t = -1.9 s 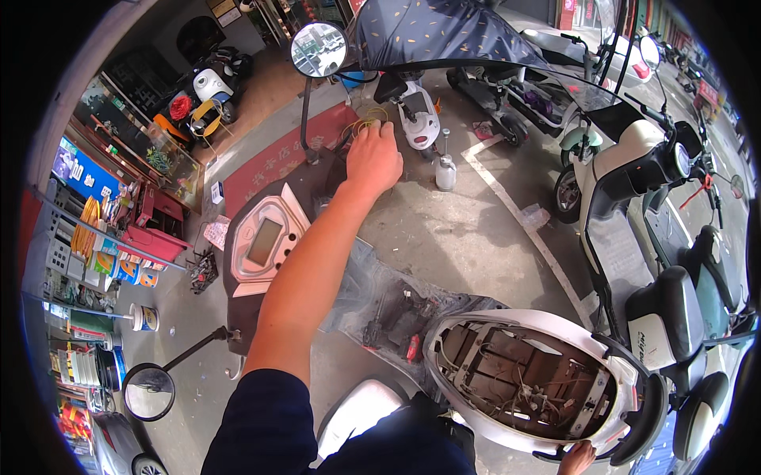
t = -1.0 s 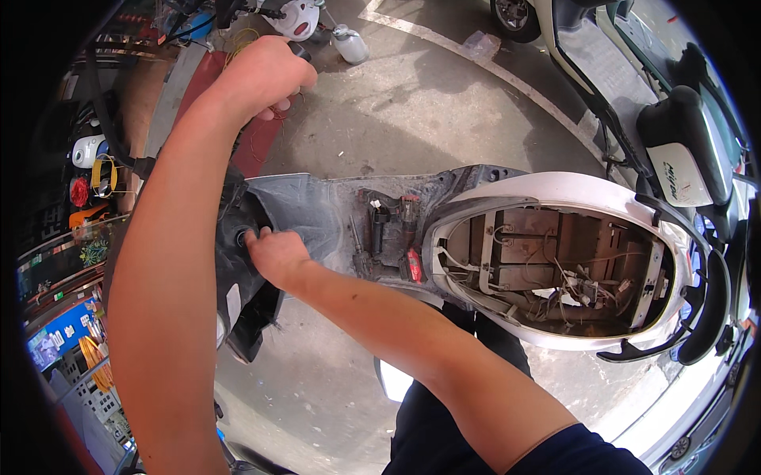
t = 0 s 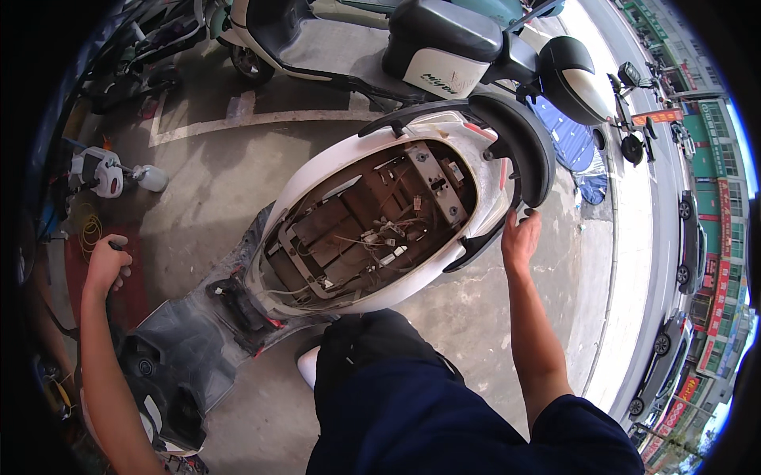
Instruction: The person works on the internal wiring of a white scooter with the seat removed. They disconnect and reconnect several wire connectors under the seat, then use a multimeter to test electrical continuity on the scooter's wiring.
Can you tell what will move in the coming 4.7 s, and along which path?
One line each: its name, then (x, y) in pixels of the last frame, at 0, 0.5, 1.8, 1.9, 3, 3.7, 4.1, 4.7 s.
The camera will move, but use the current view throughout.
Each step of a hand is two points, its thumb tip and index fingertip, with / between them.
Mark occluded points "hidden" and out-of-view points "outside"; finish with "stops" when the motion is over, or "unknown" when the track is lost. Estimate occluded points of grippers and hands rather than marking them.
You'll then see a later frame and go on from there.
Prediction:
left hand: (127, 260)/(126, 240) (141, 261)/(140, 247) (139, 253)/(136, 246) (135, 247)/(129, 237) (126, 246)/(115, 236) stops

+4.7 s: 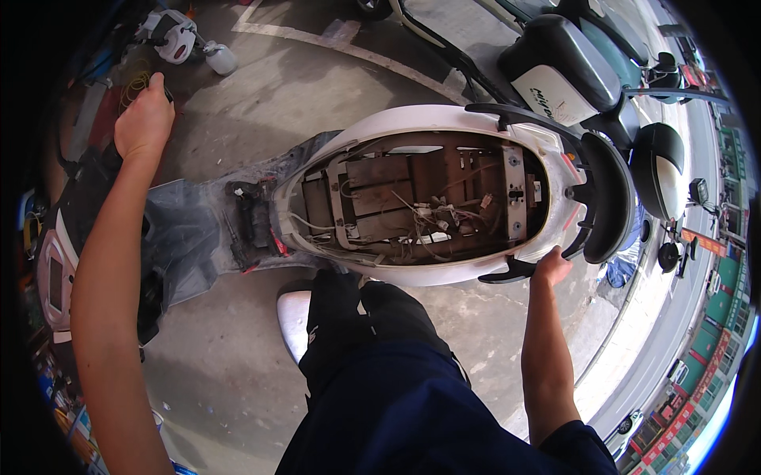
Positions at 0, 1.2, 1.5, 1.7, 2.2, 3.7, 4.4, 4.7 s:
white scooter without seat: (279, 216) (249, 235) (250, 232) (252, 231) (250, 224) (275, 216) stops
left hand: (164, 100)/(157, 84) (181, 91)/(179, 86) (181, 92)/(179, 87) (182, 90)/(180, 86) (178, 89)/(176, 85) (167, 97)/(159, 85) stops
right hand: (558, 246)/(560, 258) (556, 224)/(553, 239) (557, 224)/(553, 239) (559, 228)/(554, 243) (561, 238)/(556, 250) (558, 245)/(561, 259) stops

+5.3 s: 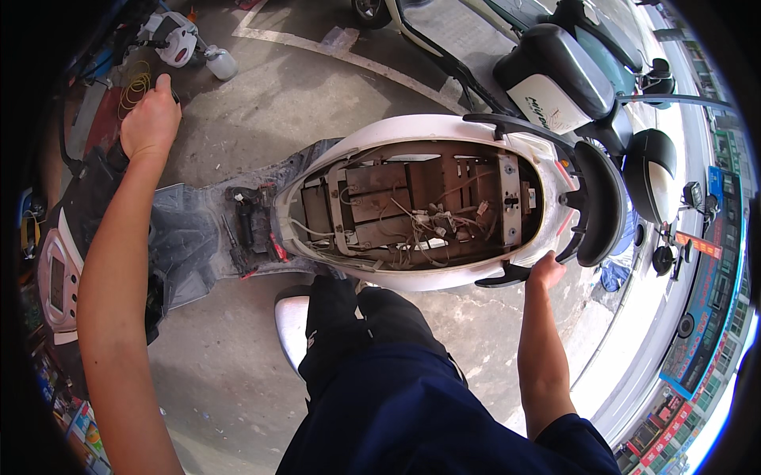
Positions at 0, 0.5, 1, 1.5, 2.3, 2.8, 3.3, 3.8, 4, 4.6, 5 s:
white scooter without seat: (281, 222) (282, 221) (267, 225) (232, 231) (232, 228) (281, 216) (287, 220) (219, 242) stops
left hand: (169, 100)/(162, 87) (171, 100)/(163, 87) (181, 96)/(180, 92) (202, 94)/(200, 92) (210, 93)/(207, 91) (179, 102)/(177, 94) (179, 107)/(174, 92) (211, 155)/(198, 129) (204, 313)/(202, 305) (110, 316)/(110, 312) (107, 313)/(100, 299)
right hand: (552, 250)/(555, 264) (552, 251)/(555, 264) (537, 233)/(546, 235) (171, 206)/(171, 174) (187, 199)/(185, 182) (283, 251)/(290, 245) (404, 283)/(411, 292) (365, 249)/(374, 245) (241, 179)/(252, 173) (66, 242)/(73, 234) (77, 262)/(85, 252)

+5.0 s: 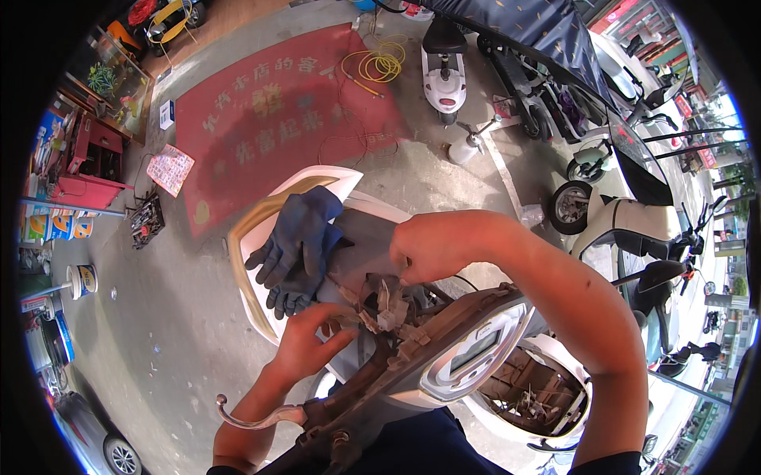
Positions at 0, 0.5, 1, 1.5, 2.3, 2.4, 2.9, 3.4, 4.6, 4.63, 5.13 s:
white scooter without seat: (410, 327) (410, 327) (410, 327) (410, 327) (410, 327) (411, 332) (412, 334) (413, 332) (445, 328) stops
left hand: (355, 337)/(349, 310) (386, 337)/(379, 314) (377, 311)/(375, 297) (379, 302)/(381, 295) (380, 304)/(385, 298) (380, 304)/(385, 298) (380, 303)/(385, 298) (380, 304)/(385, 297) (336, 275)/(342, 266) stops
right hand: (410, 281)/(417, 276) (379, 298)/(395, 294) (395, 293)/(406, 288) (608, 333)/(606, 328) (547, 309)/(549, 298) (550, 305)/(557, 293) (552, 301)/(559, 295) (552, 301)/(560, 296) (544, 290)/(549, 292) stops

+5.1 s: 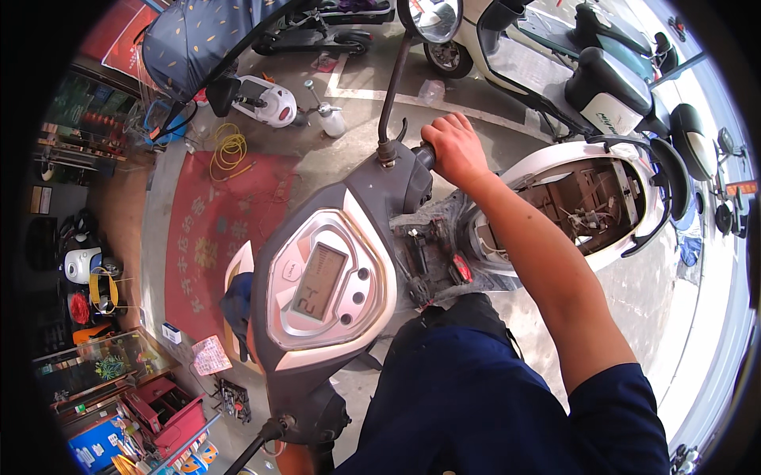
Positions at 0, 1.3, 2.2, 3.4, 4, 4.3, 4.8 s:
white scooter without seat: (430, 252) (386, 278) (388, 288) (432, 256) (391, 259) stops
left hand: (280, 315)/(279, 306) (301, 304)/(303, 298) (305, 312)/(304, 304) (332, 420)/(328, 418) (293, 466)/(290, 459) outside/(232, 468) (235, 431)/(249, 431)
right hand: (430, 146)/(431, 141) (456, 140)/(456, 129) (445, 142)/(445, 131) (428, 141)/(428, 140) (479, 169)/(478, 137) (462, 335)/(467, 331) (368, 374)/(377, 372)

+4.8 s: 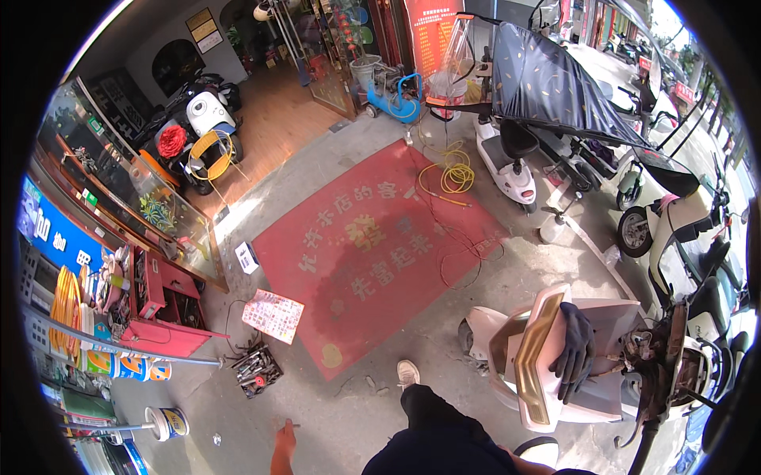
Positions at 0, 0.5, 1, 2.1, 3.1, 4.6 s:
left hand: (286, 419)/(299, 428) (310, 387)/(309, 387) (256, 208)/(258, 211) (313, 141)/(313, 145) (302, 139)/(301, 142) outside
right hand: (486, 443)/(491, 444) (425, 267)/(429, 273) (415, 209)/(419, 211) (408, 110)/(411, 113) (396, 205)/(392, 209) (285, 452)/(284, 452)

